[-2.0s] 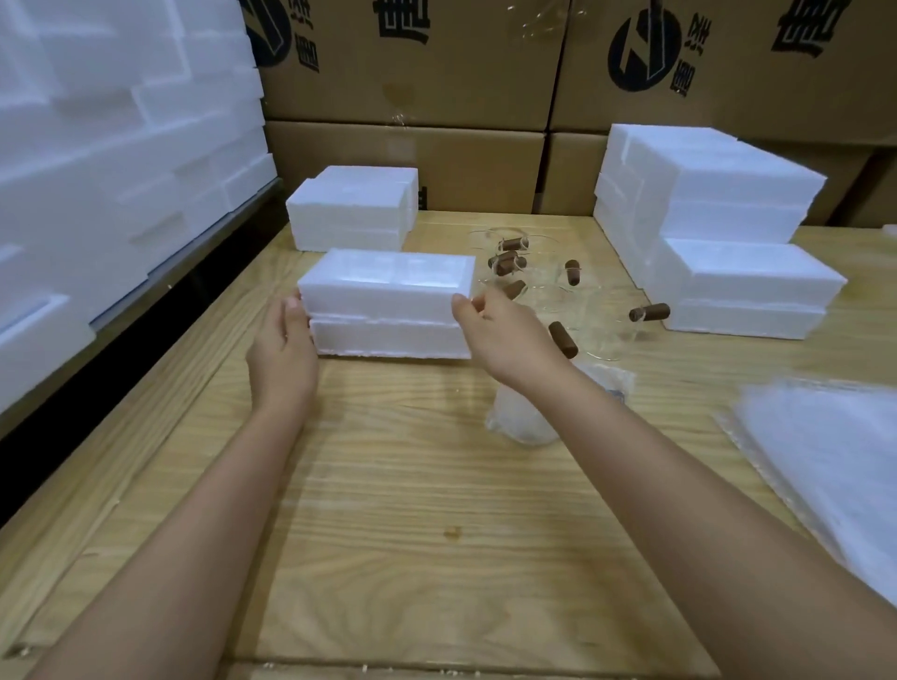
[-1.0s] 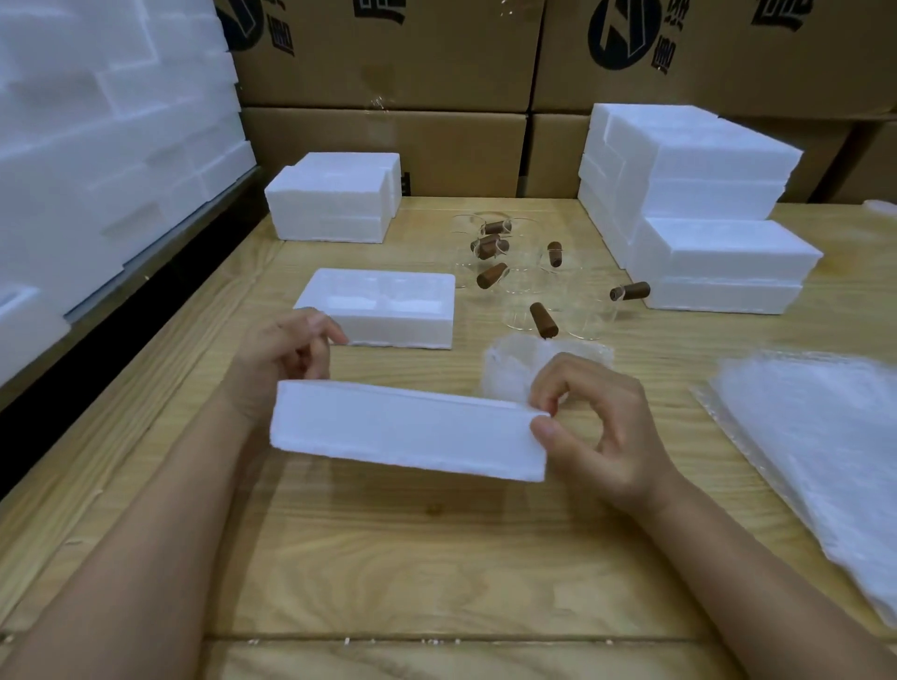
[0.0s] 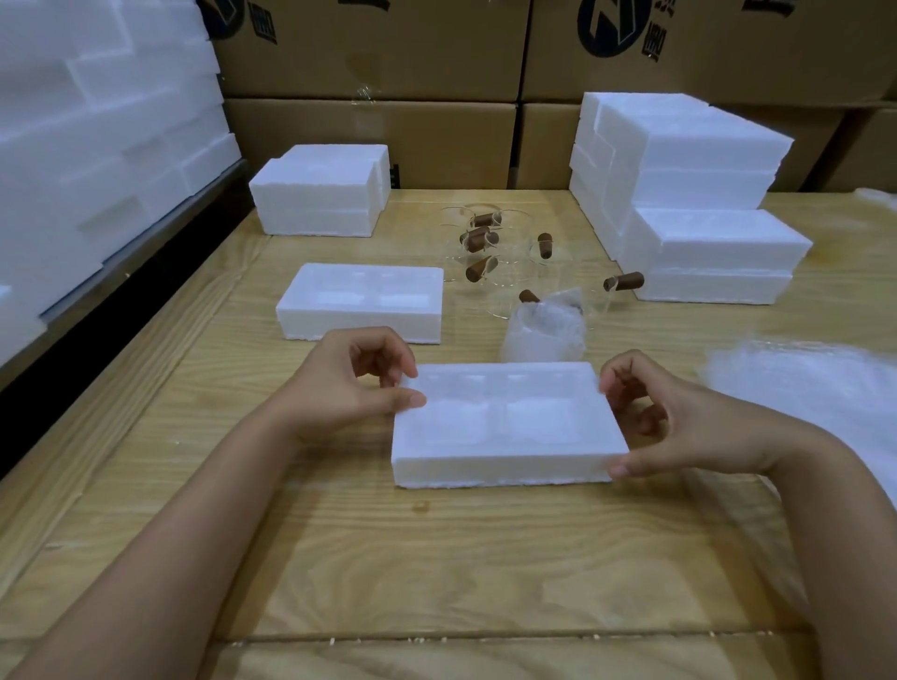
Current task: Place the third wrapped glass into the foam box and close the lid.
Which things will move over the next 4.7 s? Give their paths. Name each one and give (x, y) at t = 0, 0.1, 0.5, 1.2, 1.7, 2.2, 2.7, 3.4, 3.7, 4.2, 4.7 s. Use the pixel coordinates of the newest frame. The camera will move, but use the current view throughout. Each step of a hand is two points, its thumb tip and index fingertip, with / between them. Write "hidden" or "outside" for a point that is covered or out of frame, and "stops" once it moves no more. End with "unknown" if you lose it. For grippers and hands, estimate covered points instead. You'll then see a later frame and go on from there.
white foam box half: (507, 423) (507, 424) (505, 430) (505, 430) (505, 430) (505, 430) (505, 430) (504, 436) (508, 425) (514, 402) (513, 397)
bubble-wrapped glass: (544, 331) (544, 331) (544, 331) (541, 295) (494, 297) (491, 318) (485, 346) (470, 383) (473, 383) (483, 365) (480, 363)
left hand: (427, 409)/(411, 382) (424, 399)/(414, 380) (499, 328)/(512, 328) (498, 336)/(515, 251) (428, 248)/(469, 284) (451, 333)/(446, 286) (435, 373)/(474, 308) (422, 404)/(431, 368) (430, 400)/(437, 368) (455, 378)/(449, 355) (382, 274)/(391, 261)
right hand: (605, 481)/(596, 397) (617, 494)/(597, 405) (604, 315)/(570, 273) (581, 310)/(575, 286) (547, 300)/(542, 309) (548, 326)/(557, 313) (532, 373)/(555, 353) (505, 396)/(527, 382) (516, 392)/(530, 384) (534, 351)/(525, 345) (572, 308)/(561, 310)

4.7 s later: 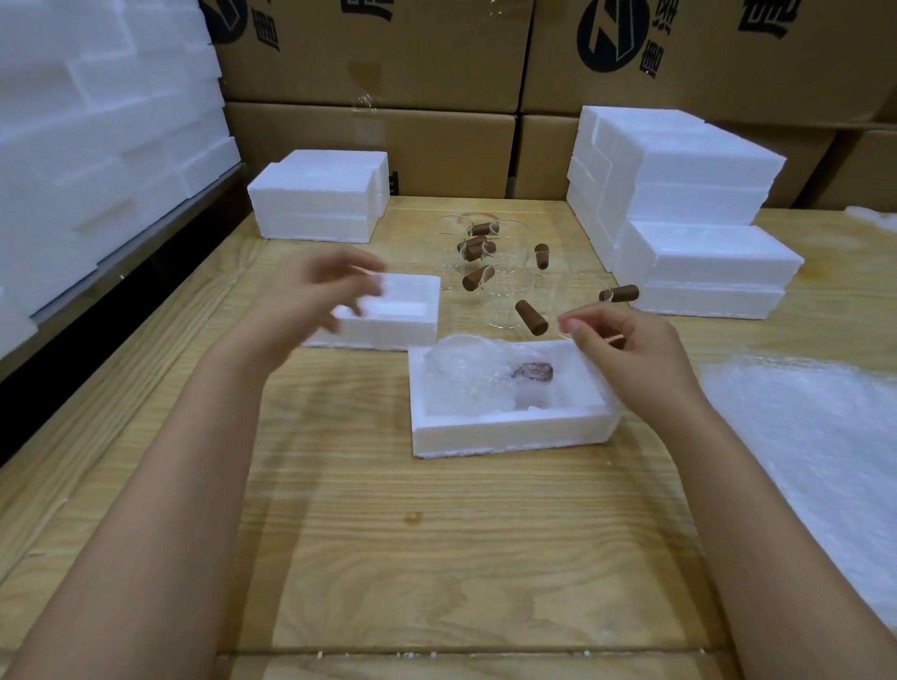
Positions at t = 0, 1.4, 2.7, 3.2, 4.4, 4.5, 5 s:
white foam box half: (513, 407) (513, 407) (513, 407) (513, 407) (513, 407) (513, 407) (505, 432)
white foam box half: (376, 311) (531, 235) (511, 327) (508, 343) (507, 360) stops
left hand: (379, 282)/(388, 269) (412, 225)/(408, 214) (409, 379)/(450, 283) (406, 396)/(453, 299) (411, 390)/(428, 300) (410, 391)/(422, 293) (407, 443)/(408, 287)
right hand: (568, 320)/(556, 321) (673, 242)/(590, 247) (596, 368)/(585, 266) (600, 384)/(568, 299) (598, 356)/(580, 298) (604, 362)/(582, 300) (590, 429)/(576, 306)

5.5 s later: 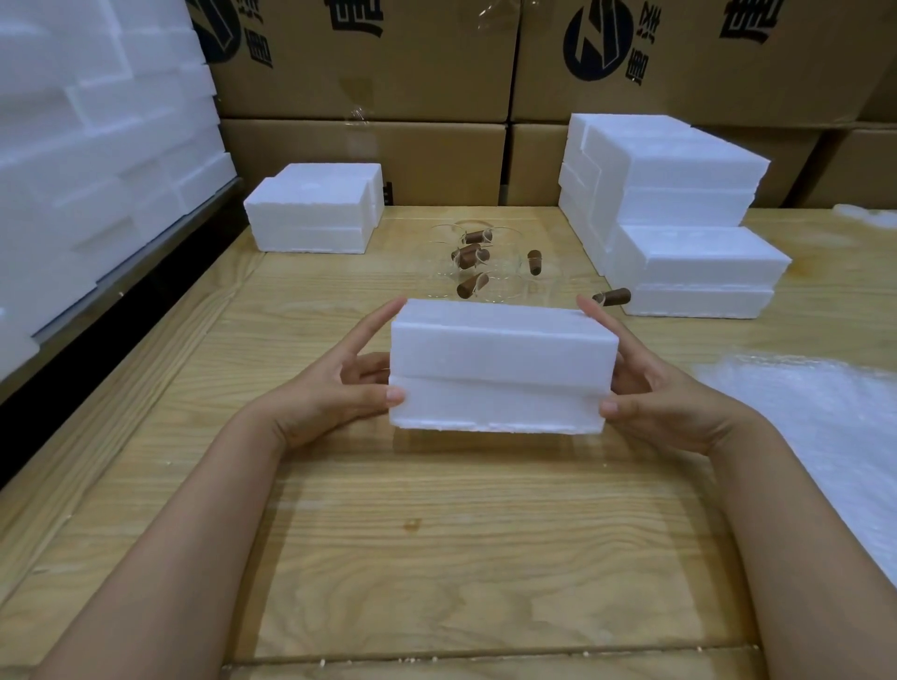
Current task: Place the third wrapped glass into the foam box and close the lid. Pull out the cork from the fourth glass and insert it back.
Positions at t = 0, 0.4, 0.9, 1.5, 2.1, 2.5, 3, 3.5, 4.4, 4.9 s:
white foam box half: (498, 405) (497, 396) (497, 386) (505, 355) (434, 393) (383, 412) (370, 368) (325, 284) (309, 261) (309, 261)
white foam box half: (502, 342) (501, 335) (501, 326) (498, 293) (435, 320) (387, 346) (333, 308) (298, 238) (307, 222) (307, 222)
left hand: (403, 405)/(409, 303) (399, 394)/(408, 300) (401, 373)/(406, 292) (402, 344)/(414, 310) (348, 345)/(360, 287) (331, 357)/(335, 307) (357, 368)/(343, 303) (287, 276)/(291, 236) (420, 323)/(404, 285) (425, 347)/(414, 318)
right hand: (589, 416)/(577, 303) (577, 386)/(576, 299) (579, 351)/(571, 292) (597, 283)/(567, 308) (517, 352)/(535, 271) (449, 436)/(473, 317) (461, 388)/(484, 302) (466, 383)/(479, 311) (468, 391)/(462, 379) (529, 329)/(559, 312)

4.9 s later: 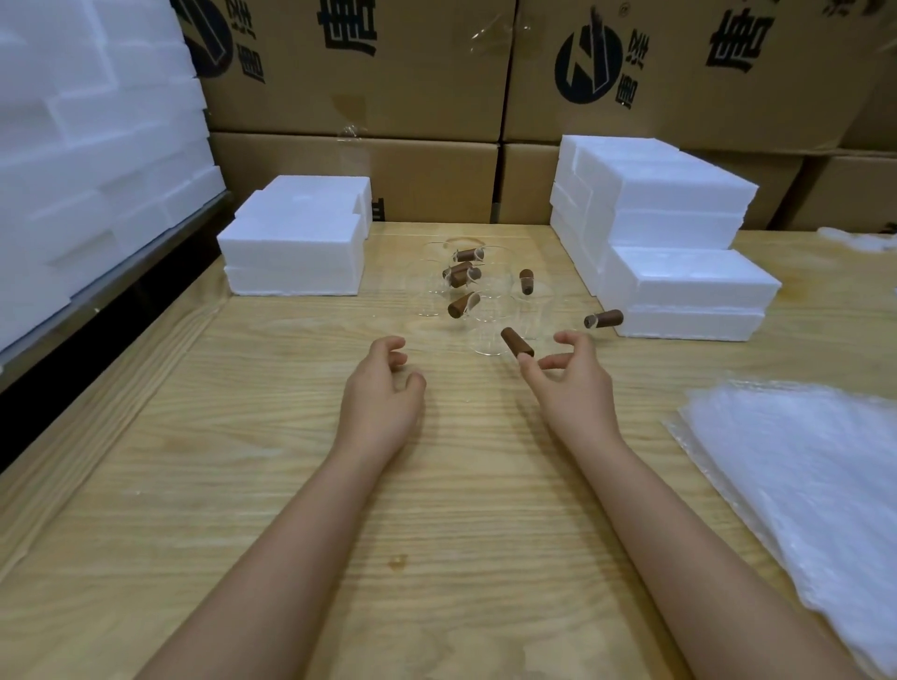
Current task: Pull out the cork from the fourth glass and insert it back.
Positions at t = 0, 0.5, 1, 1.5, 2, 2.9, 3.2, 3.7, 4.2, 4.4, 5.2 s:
glass cup with wooden handle: (495, 329) (498, 346) (474, 375) (475, 376) (479, 387) (460, 376) (463, 380) (482, 397) (458, 364) (457, 363) (473, 373)
left hand: (414, 369)/(403, 338) (418, 365)/(401, 335) (475, 402)/(465, 361) (496, 429)/(471, 345) (483, 422)/(478, 345) (480, 414)/(457, 343) (481, 417)/(469, 342) (470, 422)/(474, 353) (475, 410)/(455, 336) (472, 414)/(456, 331) (495, 419)/(473, 313)
right hand: (520, 351)/(551, 333) (548, 348)/(542, 345) (536, 351)/(528, 367) (520, 342)/(527, 376) (497, 344)/(525, 362) (474, 403)/(485, 367) (490, 364)/(495, 375) (447, 374)/(501, 369) (465, 397)/(483, 351) (502, 372)/(493, 351) (520, 348)/(507, 377)

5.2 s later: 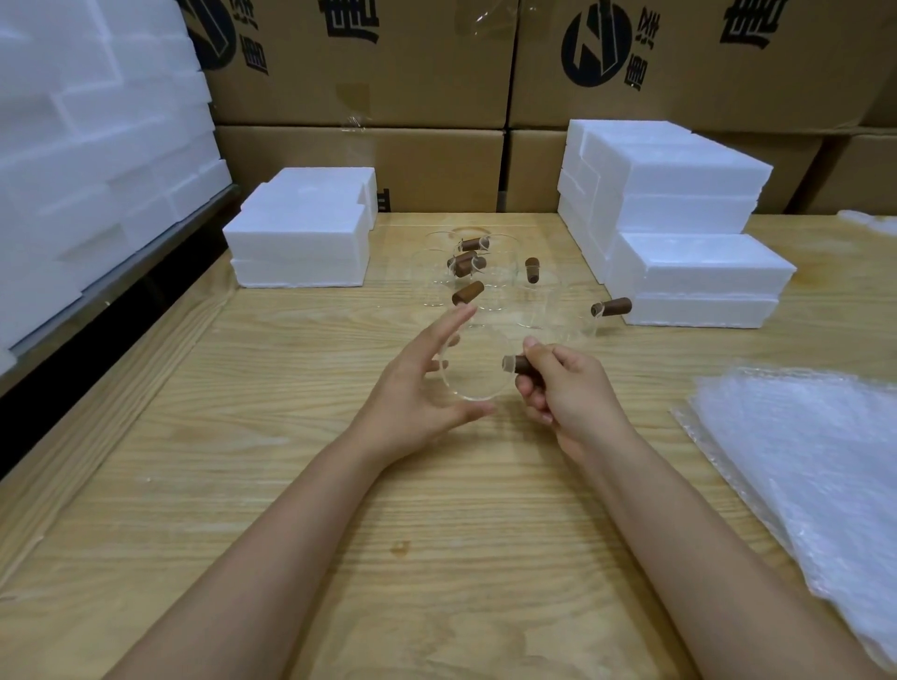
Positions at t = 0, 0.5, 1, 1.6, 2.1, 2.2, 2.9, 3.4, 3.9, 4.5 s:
glass cup with wooden handle: (476, 362) (492, 373) (465, 360) (480, 359) (481, 353) (475, 352) (476, 342) (475, 337) (471, 333) (478, 316)
left hand: (498, 407)/(475, 300) (508, 400)/(499, 321) (477, 395)/(473, 311) (501, 396)/(482, 311) (482, 394)/(478, 310) (486, 385)/(472, 306) (498, 391)/(445, 278) (456, 354)/(495, 328) (472, 369)/(476, 321) (471, 348)/(464, 294)
right hand: (524, 337)/(511, 366) (485, 325)/(511, 351) (439, 392)/(483, 349) (503, 326)/(501, 351) (433, 371)/(504, 336) (441, 363)/(498, 335) (535, 322)/(531, 328) (536, 315)/(534, 321) (468, 351)/(534, 339) (512, 333)/(493, 326)

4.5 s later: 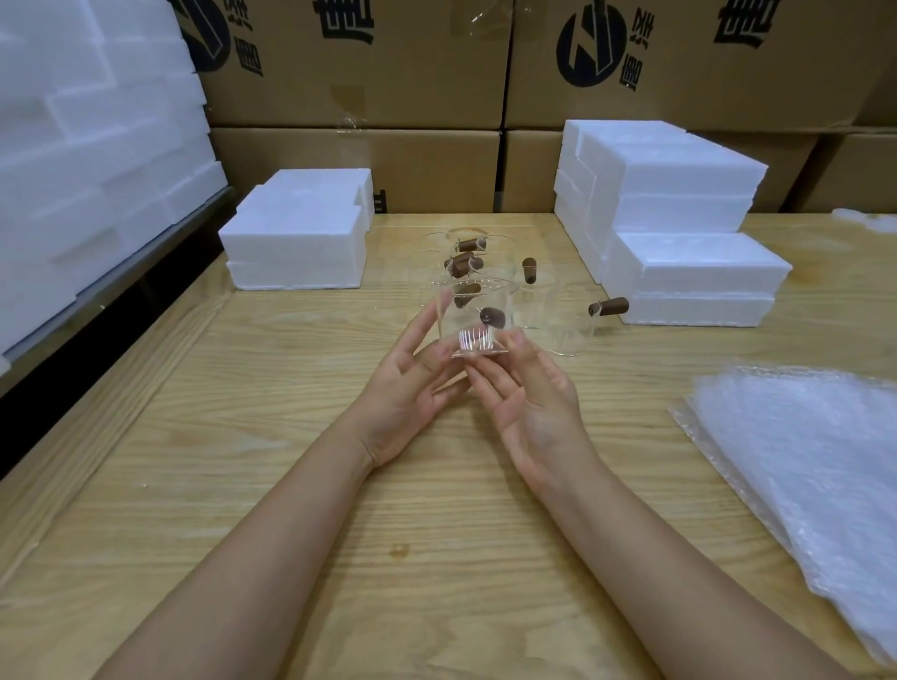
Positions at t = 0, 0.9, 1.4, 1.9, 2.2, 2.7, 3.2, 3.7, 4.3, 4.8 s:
glass cup with wooden handle: (475, 317) (493, 323) (484, 326) (490, 329) (487, 329) (471, 334) (463, 336) (443, 339) (463, 342) (449, 347)
left hand: (469, 349)/(461, 294) (466, 345)/(482, 334) (475, 345)/(480, 332) (491, 368)/(472, 327) (467, 349)/(481, 328) (485, 368)/(466, 328) (477, 346)/(473, 324) (471, 361)/(438, 308) (504, 376)/(448, 304) (466, 349)/(469, 332)
right hand: (509, 333)/(490, 326) (493, 333)/(525, 308) (518, 326)/(496, 310) (489, 337)/(514, 310) (517, 321)/(485, 316) (504, 330)/(489, 328) (484, 330)/(483, 314) (480, 340)/(499, 315) (528, 313)/(516, 355) (476, 347)/(469, 314)

